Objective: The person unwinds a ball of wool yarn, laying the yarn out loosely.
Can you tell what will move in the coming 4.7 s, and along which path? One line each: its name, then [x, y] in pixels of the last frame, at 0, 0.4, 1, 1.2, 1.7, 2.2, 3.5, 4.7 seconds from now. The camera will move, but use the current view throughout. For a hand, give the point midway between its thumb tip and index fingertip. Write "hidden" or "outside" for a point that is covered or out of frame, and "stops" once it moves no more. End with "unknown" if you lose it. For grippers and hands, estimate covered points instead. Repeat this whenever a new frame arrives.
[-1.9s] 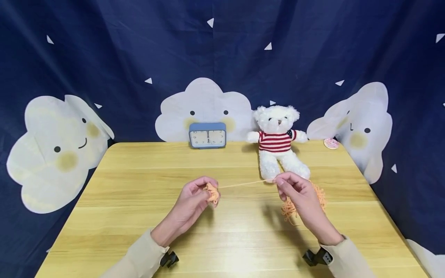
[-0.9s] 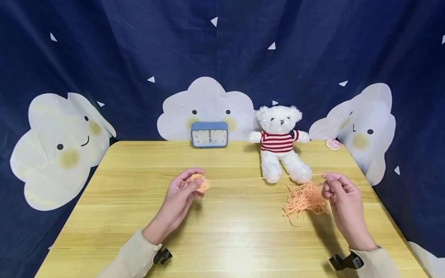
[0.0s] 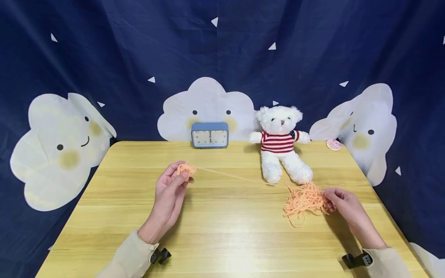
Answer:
orange wool yarn: [186, 171] [192, 173] [201, 179] [206, 180] [212, 183] [202, 183] [193, 181] [182, 183]
left hand: [185, 168] [190, 171] [201, 176] [204, 178] [207, 181] [205, 179] [187, 173] [177, 172]
right hand: [322, 195] [323, 185] [273, 178] [249, 182] [238, 191] [259, 182] [312, 172] [322, 189]

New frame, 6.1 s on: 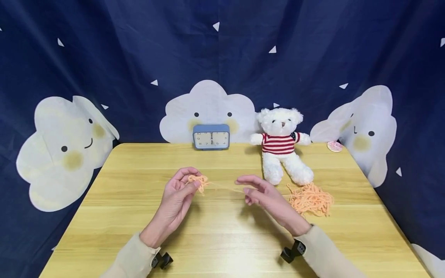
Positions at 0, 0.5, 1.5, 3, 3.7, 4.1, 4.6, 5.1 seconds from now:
orange wool yarn: [198, 182] [197, 182] [185, 181] [185, 179] [188, 178] [189, 178] [189, 179] [187, 181]
left hand: [196, 178] [196, 179] [184, 177] stops
right hand: [240, 187] [239, 192] [299, 180] [324, 183] [244, 192] [231, 201] [248, 194] [278, 180]

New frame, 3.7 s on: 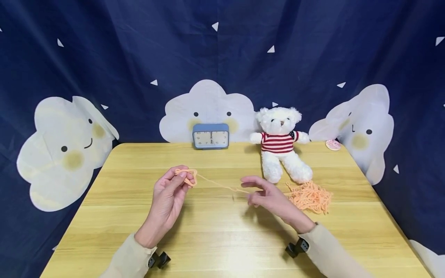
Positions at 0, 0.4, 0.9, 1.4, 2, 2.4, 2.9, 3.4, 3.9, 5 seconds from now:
orange wool yarn: [188, 177] [189, 177] [189, 177] [187, 180] [181, 177] [185, 180] [185, 180] [180, 185] [181, 186] [190, 185]
left hand: [184, 171] [185, 172] [185, 172] [183, 173] [178, 174] [180, 176] [173, 176] [169, 174] [173, 174] [181, 175]
right hand: [244, 191] [231, 199] [247, 192] [278, 178] [304, 182] [320, 184] [327, 184] [330, 188] [325, 182] [245, 195]

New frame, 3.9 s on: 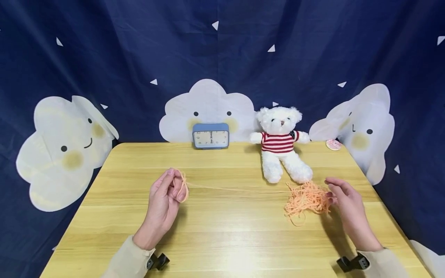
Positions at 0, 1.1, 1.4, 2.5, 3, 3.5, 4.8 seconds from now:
orange wool yarn: [181, 186] [190, 185] [190, 189] [182, 194] [182, 190] [182, 190] [192, 187]
right hand: [326, 182] [245, 195] [268, 185] [322, 171] [337, 173] [344, 177] [235, 198]

